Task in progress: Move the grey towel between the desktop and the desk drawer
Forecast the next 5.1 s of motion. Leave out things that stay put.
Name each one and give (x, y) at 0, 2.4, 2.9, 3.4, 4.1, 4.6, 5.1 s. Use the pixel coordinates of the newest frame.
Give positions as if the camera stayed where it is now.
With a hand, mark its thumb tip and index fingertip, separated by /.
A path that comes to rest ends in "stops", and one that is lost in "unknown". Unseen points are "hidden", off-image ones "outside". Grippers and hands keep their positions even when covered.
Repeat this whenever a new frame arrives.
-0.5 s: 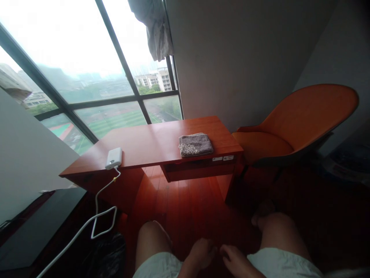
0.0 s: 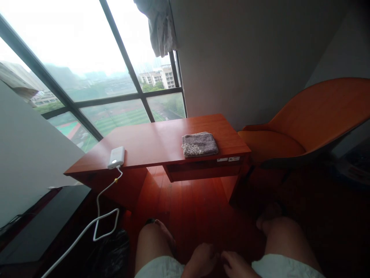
left hand: (216, 255)/(219, 259) (225, 266)/(226, 259) stops

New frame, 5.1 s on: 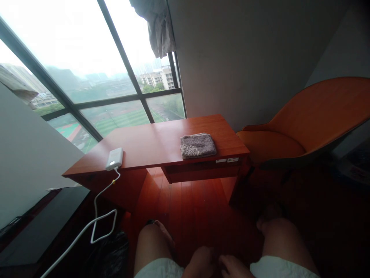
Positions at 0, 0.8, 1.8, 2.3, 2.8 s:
right hand: (226, 274)/(216, 272) (226, 275)/(216, 272) (227, 270)/(218, 254) (225, 265)/(217, 255) unknown

